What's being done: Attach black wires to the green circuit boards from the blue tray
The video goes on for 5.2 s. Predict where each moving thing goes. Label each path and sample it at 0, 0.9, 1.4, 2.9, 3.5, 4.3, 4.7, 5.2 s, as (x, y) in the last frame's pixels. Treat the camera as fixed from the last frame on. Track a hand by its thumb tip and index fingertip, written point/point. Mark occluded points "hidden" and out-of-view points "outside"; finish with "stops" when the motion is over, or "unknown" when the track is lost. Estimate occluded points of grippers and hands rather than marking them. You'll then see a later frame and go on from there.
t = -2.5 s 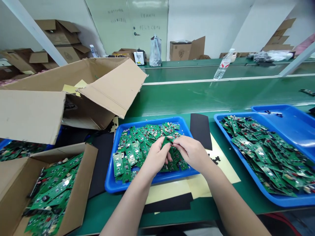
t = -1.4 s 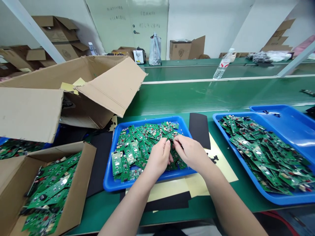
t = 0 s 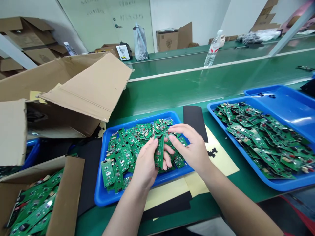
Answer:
green circuit board: (159, 152) (158, 151) (165, 150) (169, 143) (165, 145) (171, 148) (172, 149) (171, 141)
thin black strip: (159, 136) (160, 139) (167, 138) (173, 138) (165, 144) (171, 146) (172, 147) (171, 143)
left hand: (162, 138)/(168, 142) (157, 137)/(161, 135) (166, 140)/(167, 148) (172, 149)/(176, 136) (162, 146)/(164, 130) (169, 149)/(173, 134) (170, 151)/(175, 139) (173, 151)/(171, 137)
right hand: (173, 136)/(168, 134) (167, 143)/(166, 146) (175, 133)/(173, 138) (172, 138)/(176, 144) (187, 160)/(172, 138) (175, 153)/(170, 142) (176, 151)/(172, 139) (174, 145)/(172, 136)

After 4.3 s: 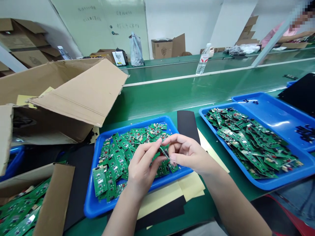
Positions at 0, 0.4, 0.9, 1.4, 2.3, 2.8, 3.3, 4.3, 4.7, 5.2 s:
green circuit board: (164, 153) (165, 154) (164, 146) (162, 152) (167, 163) (167, 160) (167, 155) (162, 150) stops
thin black strip: (164, 151) (165, 152) (164, 148) (161, 148) (166, 149) (169, 144) (168, 148) hidden hidden hidden
left hand: (162, 154)/(165, 139) (164, 155)/(168, 144) (167, 156)/(164, 142) (163, 157)/(161, 141) (168, 165)/(173, 152) (170, 166)/(173, 151) (169, 163)/(171, 148) (163, 155)/(163, 141) (165, 158)/(164, 143) (167, 157)/(166, 143)
right hand: (168, 157)/(163, 147) (169, 155)/(166, 144) (167, 150)/(165, 140) (167, 149)/(165, 151) (176, 143)/(168, 146) (180, 141)/(175, 127) (173, 149)/(172, 155) (166, 153)/(169, 157) (168, 153)/(171, 159) (169, 149)/(169, 154)

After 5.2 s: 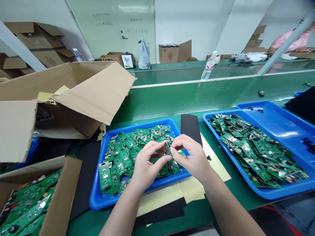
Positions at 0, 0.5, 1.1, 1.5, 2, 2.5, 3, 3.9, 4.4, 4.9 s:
green circuit board: (168, 151) (169, 158) (170, 164) (169, 163) (169, 164) (164, 151) hidden hidden hidden hidden
left hand: (171, 157)/(170, 144) (173, 155)/(172, 149) (171, 157)/(173, 153) (170, 156)/(173, 159) (170, 153)/(173, 161) (165, 143)/(171, 147) (158, 139)/(156, 148) outside outside/(122, 217) outside/(123, 221)
right hand: (173, 149)/(173, 154) (171, 145)/(175, 147) (171, 148)/(165, 147) (172, 147)/(166, 147) (171, 145)/(168, 151) (167, 138)/(172, 150) (235, 124)/(228, 122) (166, 202)/(159, 199) (131, 220)/(128, 225) (129, 227)/(125, 225)

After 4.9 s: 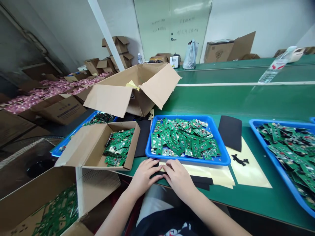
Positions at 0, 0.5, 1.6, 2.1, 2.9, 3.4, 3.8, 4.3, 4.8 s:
green circuit board: hidden hidden hidden hidden hidden (192, 135) (191, 135) (190, 141) (190, 143)
thin black strip: hidden hidden (160, 171) (218, 170) (245, 154) (216, 126) (210, 132) (210, 132) (199, 131)
left hand: (160, 176)/(162, 168) (161, 177)/(162, 171) (159, 172)/(161, 170) (159, 171)/(163, 168) (191, 147)/(191, 139) (195, 139)/(194, 136) (194, 129)/(189, 131) (197, 133)/(198, 135) (194, 135)/(201, 134)
right hand: (165, 173)/(163, 170) (164, 172)/(162, 171) (165, 170)/(163, 173) (245, 166)/(243, 167) (243, 157)/(241, 153) (213, 128)/(208, 129) (208, 133)/(203, 130) (209, 134)/(204, 130) (205, 135)/(200, 131)

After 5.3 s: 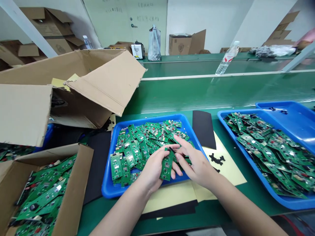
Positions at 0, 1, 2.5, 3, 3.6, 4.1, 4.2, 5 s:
green circuit board: (167, 165) (167, 165) (173, 161) (170, 159) (176, 162) (177, 162) (179, 161) (177, 156)
thin black strip: (175, 151) (175, 152) (181, 150) (178, 146) (179, 139) (181, 140) (183, 140) (190, 143)
left hand: (171, 151)/(180, 145) (171, 152)/(180, 146) (178, 150)/(187, 149) (170, 148)/(177, 138) (179, 153)/(179, 139) (182, 158)/(182, 143) (184, 162)/(183, 142) (183, 163)/(180, 148)
right hand: (179, 155)/(173, 136) (178, 156)/(169, 140) (185, 146)/(180, 140) (180, 151)/(175, 150) (180, 151)/(178, 149) (182, 152)/(179, 152) (183, 153)/(182, 151) (189, 156)/(188, 157)

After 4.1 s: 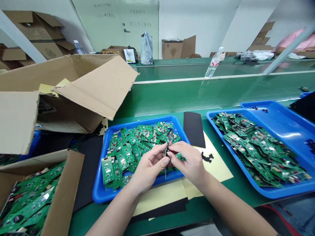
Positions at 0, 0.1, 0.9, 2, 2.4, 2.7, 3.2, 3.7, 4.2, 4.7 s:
green circuit board: (166, 163) (167, 161) (165, 157) (164, 158) (166, 158) (168, 161) (171, 163) (170, 164) (171, 164) (165, 175)
thin black strip: (169, 141) (171, 141) (177, 143) (176, 170) (186, 175) (187, 174) (175, 165) (174, 154) (176, 152) (172, 155)
left hand: (170, 158)/(171, 144) (171, 162)/(171, 143) (171, 163)/(169, 149) (164, 159)/(166, 155) (168, 163)/(165, 154) (170, 168)/(166, 154) (172, 170)/(168, 153) (168, 164)/(168, 150) (171, 166)/(171, 151) (171, 168)/(173, 164)
right hand: (170, 153)/(167, 153) (171, 154)/(170, 152) (176, 155)/(175, 157) (173, 158)/(164, 149) (170, 164)/(162, 149) (170, 165)/(162, 148) (173, 159)/(171, 145) (176, 156)/(171, 157) (178, 153)/(173, 156) (179, 158)/(169, 162)

